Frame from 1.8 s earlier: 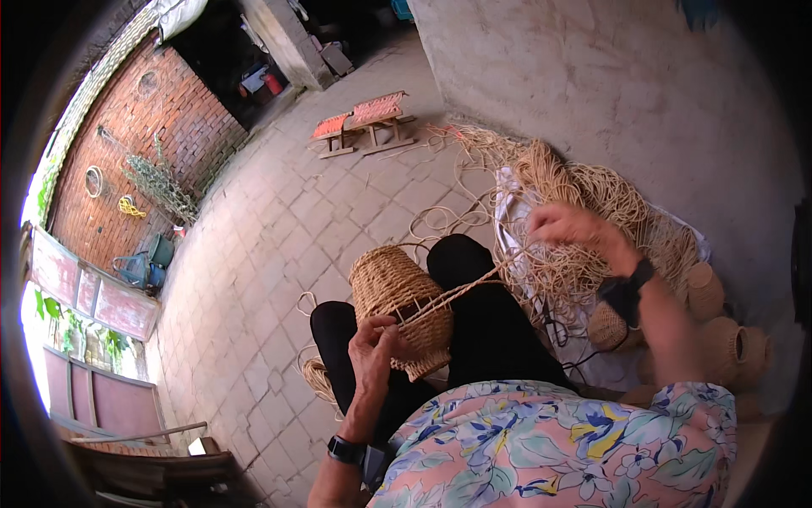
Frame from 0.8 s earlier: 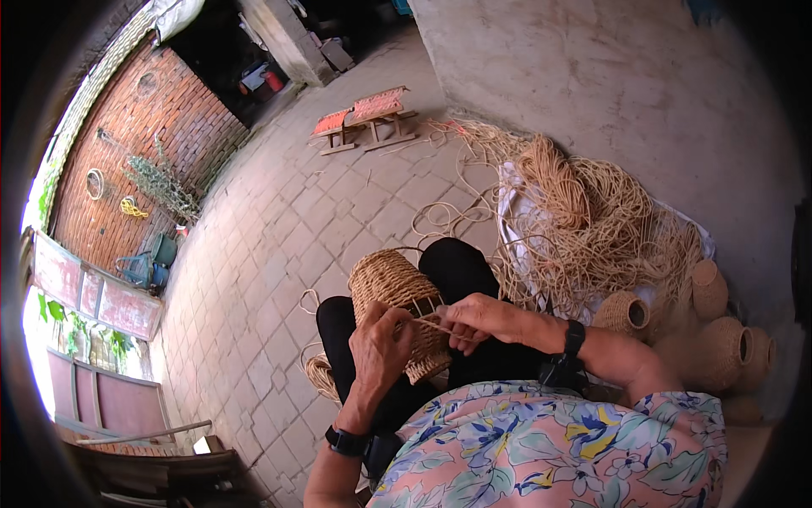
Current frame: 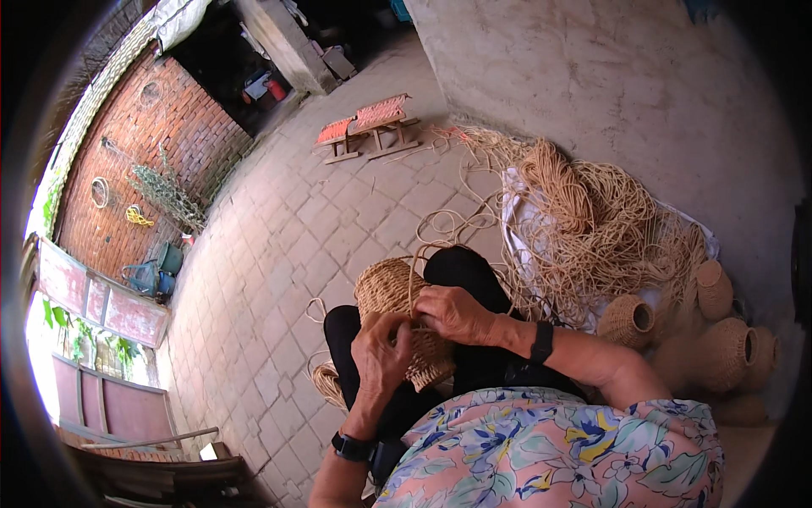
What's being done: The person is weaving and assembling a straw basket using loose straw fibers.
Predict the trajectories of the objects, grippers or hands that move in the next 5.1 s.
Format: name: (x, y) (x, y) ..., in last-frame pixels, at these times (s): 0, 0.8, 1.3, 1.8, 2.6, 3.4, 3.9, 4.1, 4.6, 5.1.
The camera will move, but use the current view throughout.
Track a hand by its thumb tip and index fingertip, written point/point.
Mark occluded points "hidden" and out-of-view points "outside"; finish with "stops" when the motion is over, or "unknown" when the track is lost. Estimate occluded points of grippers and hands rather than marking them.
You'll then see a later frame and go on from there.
partly woven straw basket: (398, 302) (396, 293) (404, 309) (406, 304) (405, 316) stops
long twisted straw cord: (412, 279) (476, 249) (455, 328) (449, 327) (430, 333) (426, 332) (349, 349) (349, 354) (452, 300) (453, 342)
left hand: (411, 328)/(410, 320) (403, 325)/(400, 320) (405, 336)/(406, 317) (423, 335)/(422, 315) (397, 341)/(389, 333) (387, 307)/(378, 284) (231, 381)/(219, 378) (236, 409)/(234, 407) (290, 360)/(287, 356) (311, 351)/(308, 346)
right hand: (422, 318)/(422, 313) (418, 321)/(407, 304) (456, 306)/(458, 305) (447, 309)/(449, 311) (435, 316)/(445, 321) (441, 313)/(445, 297) (481, 283)/(486, 267) (475, 288)/(474, 273) (490, 264)/(492, 247) (464, 321)/(468, 320)

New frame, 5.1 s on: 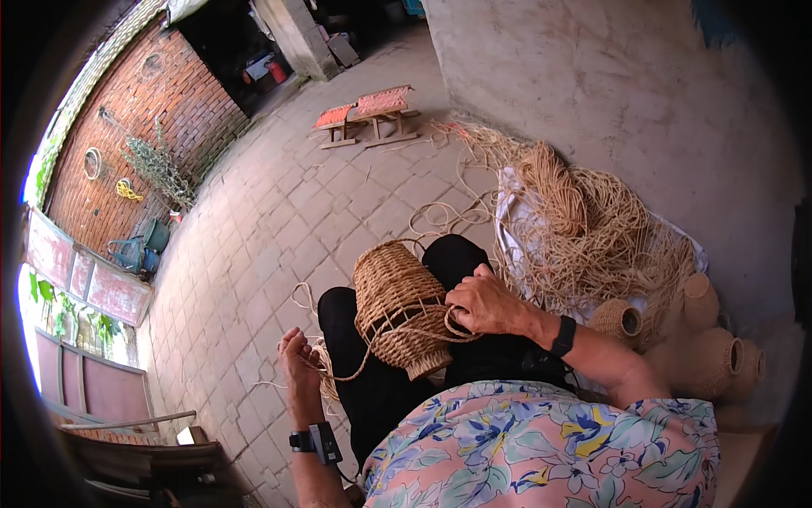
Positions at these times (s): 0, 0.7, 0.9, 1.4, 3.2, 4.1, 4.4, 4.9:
long twisted straw cord: (447, 333) (455, 328) (457, 325) (470, 291) (469, 316) (443, 330) (431, 325) (435, 332)
left hand: (300, 336)/(295, 330) (317, 332)/(313, 327) (316, 332)/(312, 326) (322, 335)/(318, 328) (393, 324)/(390, 312) (402, 346)/(393, 337) (367, 334)/(357, 329) (368, 335)/(357, 331)
right hand: (460, 311)/(464, 310) (461, 285)/(457, 281) (453, 301)/(454, 296) (550, 251)/(541, 245) (602, 244)/(610, 253) (442, 300)/(445, 301) (426, 292)/(431, 295) (436, 293)/(441, 294)

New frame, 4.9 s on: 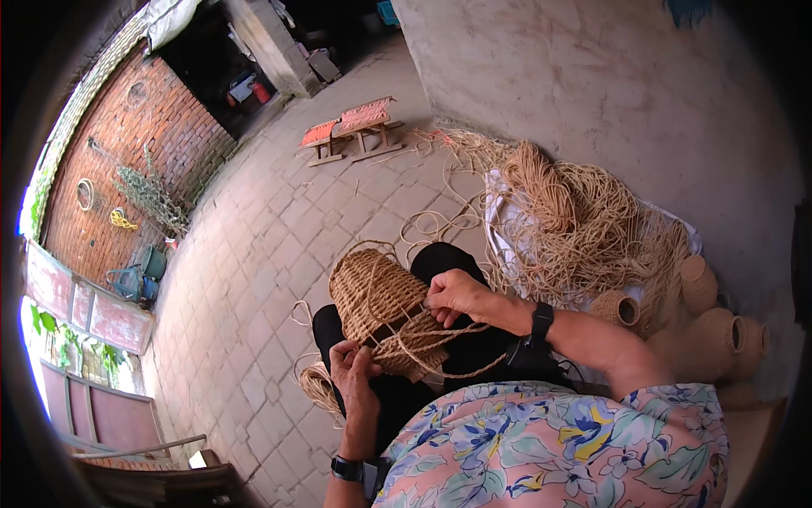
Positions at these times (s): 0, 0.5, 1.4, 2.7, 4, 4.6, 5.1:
long twisted straw cord: (429, 340) (423, 340) (452, 299) (470, 290) (464, 272) (462, 253) (475, 283)
left hand: (364, 349)/(353, 345) (357, 350)/(346, 349) (352, 351)/(345, 349) (355, 350)/(349, 347) (393, 337)/(399, 335) (400, 347)/(408, 335) (389, 350)/(396, 343)
right hand: (426, 303)/(432, 303) (422, 304)/(431, 305) (469, 279)/(471, 264) (525, 267)/(532, 272) (437, 301)/(439, 307) (422, 298)/(426, 291) (534, 244)/(537, 247)

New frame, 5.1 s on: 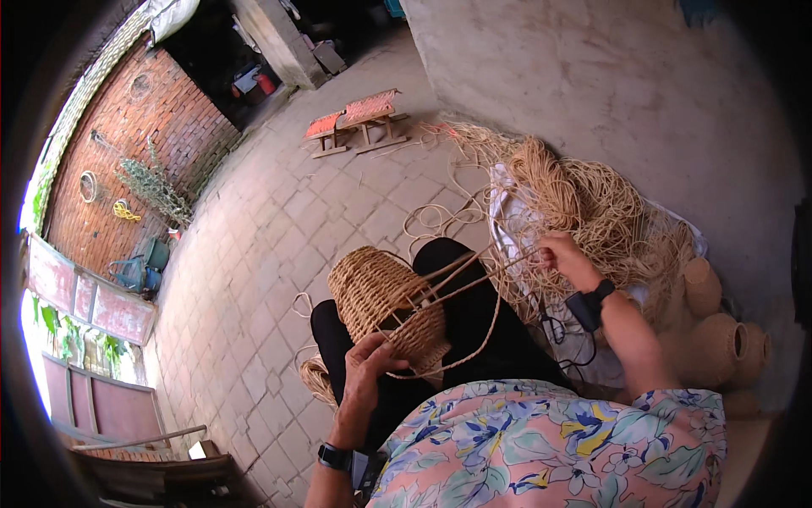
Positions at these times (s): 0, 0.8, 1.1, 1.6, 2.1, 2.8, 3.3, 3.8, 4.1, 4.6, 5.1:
long twisted straw cord: (477, 279) (467, 322) (467, 330) (458, 332) (459, 336) (483, 294) (478, 277) (464, 292) (462, 278) (478, 301) (466, 273)
left hand: (388, 345)/(395, 339) (388, 349)/(394, 341) (387, 350)/(393, 341) (385, 351)/(393, 346) (377, 345)/(384, 346) (372, 344)/(379, 350) (365, 339)/(374, 345) (362, 339)/(368, 346) (361, 342)/(366, 349) (342, 347)/(343, 345) (393, 318)/(394, 301)
right hand: (537, 241)/(540, 244) (436, 295)/(438, 293) (447, 303)/(443, 302) (432, 289)/(432, 287) (432, 296)/(440, 289) (569, 233)/(577, 239) (539, 262)/(538, 269) (468, 276)/(470, 267) (487, 268)/(494, 275) (567, 236)/(570, 245) (460, 284)/(449, 293)

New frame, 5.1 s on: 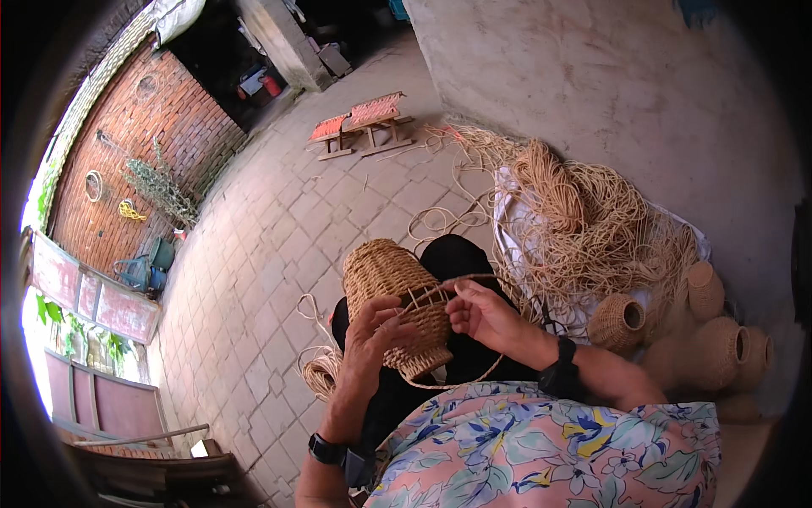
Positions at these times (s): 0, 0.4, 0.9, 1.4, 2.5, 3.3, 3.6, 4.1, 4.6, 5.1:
partly woven straw basket: (397, 297) (385, 292) (386, 301) (387, 300) (387, 299) (391, 301) (391, 299) (391, 318) stops
long twisted straw cord: (469, 277) (462, 272) (432, 293) (437, 252) (463, 276) (456, 328) (456, 326) (429, 327) (471, 288) (446, 292)
left hand: (395, 320)/(397, 303) (381, 331)/(373, 319) (382, 327)/(384, 320) (386, 327)/(390, 322) (401, 317)/(405, 313) (398, 332)/(395, 323) (400, 334)/(397, 326) (372, 349)/(363, 345) stops
right hand: (463, 287)/(452, 296) (436, 282)/(425, 288) (447, 275)/(443, 276) (422, 291)/(429, 285) (551, 249)/(558, 247) (433, 303)/(437, 304) (435, 303)/(440, 306) (436, 301)/(445, 304) (602, 231)/(602, 224) (467, 276)/(475, 278)

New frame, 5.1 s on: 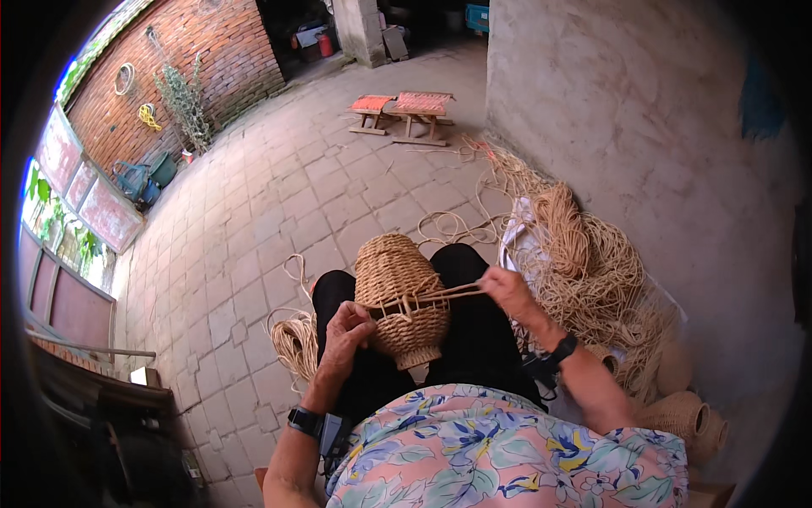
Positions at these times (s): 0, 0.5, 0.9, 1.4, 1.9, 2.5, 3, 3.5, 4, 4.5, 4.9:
long twisted straw cord: (457, 291) (479, 307) (451, 301) (476, 281) (444, 264) (456, 282) (421, 309) (498, 306) (421, 355) (430, 335) (426, 338)
left hand: (372, 323)/(364, 319) (363, 311)/(359, 304) (408, 313)/(415, 300) (382, 321)/(384, 319) (391, 311)/(384, 319) (390, 310)/(377, 303) (395, 306)/(391, 301) (394, 305)/(391, 299) (341, 309)/(332, 296) (373, 308)/(369, 302) (368, 307)/(368, 302)
right hand: (482, 282)/(487, 286) (593, 286)/(600, 285) (477, 306)/(479, 298) (467, 290)/(448, 287) (432, 278)/(427, 280) (408, 306)/(406, 300) (434, 342)/(434, 331) (413, 300)/(409, 293) (435, 292)/(435, 289) (440, 272)/(445, 275) (430, 297)/(440, 296)

